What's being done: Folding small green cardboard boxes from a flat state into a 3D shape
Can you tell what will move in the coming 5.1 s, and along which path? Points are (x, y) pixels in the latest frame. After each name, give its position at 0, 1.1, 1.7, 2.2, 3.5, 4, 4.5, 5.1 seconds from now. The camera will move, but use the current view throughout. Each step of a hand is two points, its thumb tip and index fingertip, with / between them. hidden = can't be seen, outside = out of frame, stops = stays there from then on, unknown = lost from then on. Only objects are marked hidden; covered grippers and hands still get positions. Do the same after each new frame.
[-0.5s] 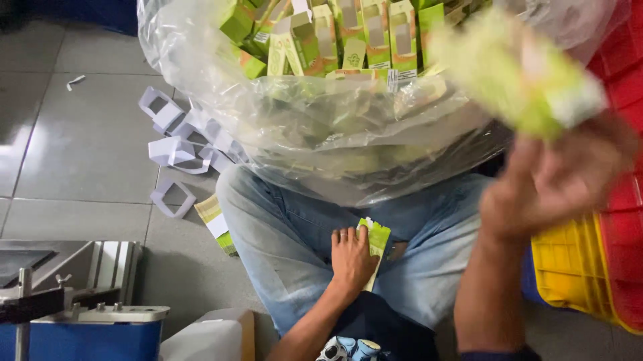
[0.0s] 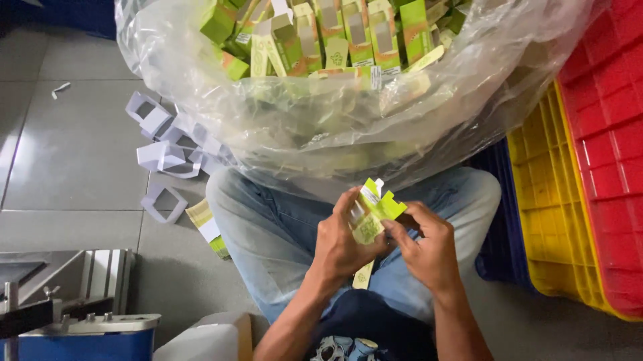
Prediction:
small green cardboard box: (374, 213) (386, 223) (389, 226) (394, 234) (437, 172) hidden hidden hidden
small green cardboard box: hidden hidden hidden hidden (367, 239) (368, 237) (376, 246) (383, 252)
left hand: (380, 232)/(351, 191) (399, 223)/(387, 203) (400, 239)/(389, 226) (405, 236)/(389, 223) (392, 240)/(354, 196) (376, 250)/(363, 224) (386, 265)/(367, 211) (370, 277)/(380, 240)
right hand: (379, 221)/(389, 215) (394, 228)/(410, 206) (397, 240)/(396, 227) (403, 223)/(401, 218) (456, 203)/(490, 195) (398, 193)/(408, 168) (376, 264)/(382, 206) (398, 271)/(391, 240)

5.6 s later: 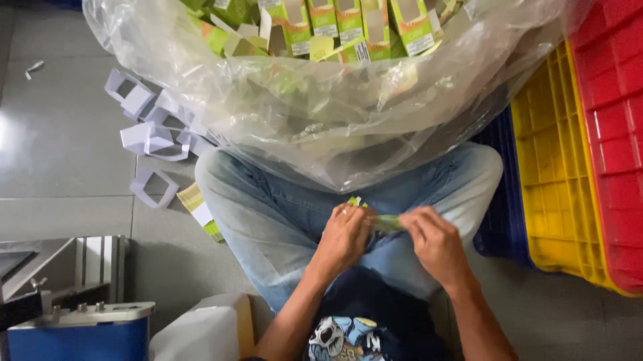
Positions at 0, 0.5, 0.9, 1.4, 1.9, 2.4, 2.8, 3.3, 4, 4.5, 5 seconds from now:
small green cardboard box: (386, 223) (386, 197) (390, 211) (387, 205) (388, 213) (387, 211) outside hidden hidden hidden hidden
small green cardboard box: hidden hidden hidden hidden hidden hidden (361, 225) (376, 203) (393, 213) (390, 205) (389, 215)
left hand: (374, 226)/(378, 217) (390, 211)/(376, 182) (397, 209)/(392, 191) (398, 213)/(383, 203) (401, 216)/(384, 203) (398, 225)/(371, 198) (353, 240)/(350, 219) (386, 216)/(361, 181) (403, 213)/(392, 193) (399, 221)/(391, 203) (403, 220)/(382, 208)
right hand: (404, 226)/(399, 224) (400, 213)/(404, 195) (392, 217)/(398, 197) (394, 212)/(398, 208) (399, 203)/(393, 202) (392, 226)/(406, 206) (441, 122)/(467, 76) (390, 216)/(393, 196) (401, 229)/(422, 188) (397, 219)/(400, 207) (398, 208)/(397, 201)

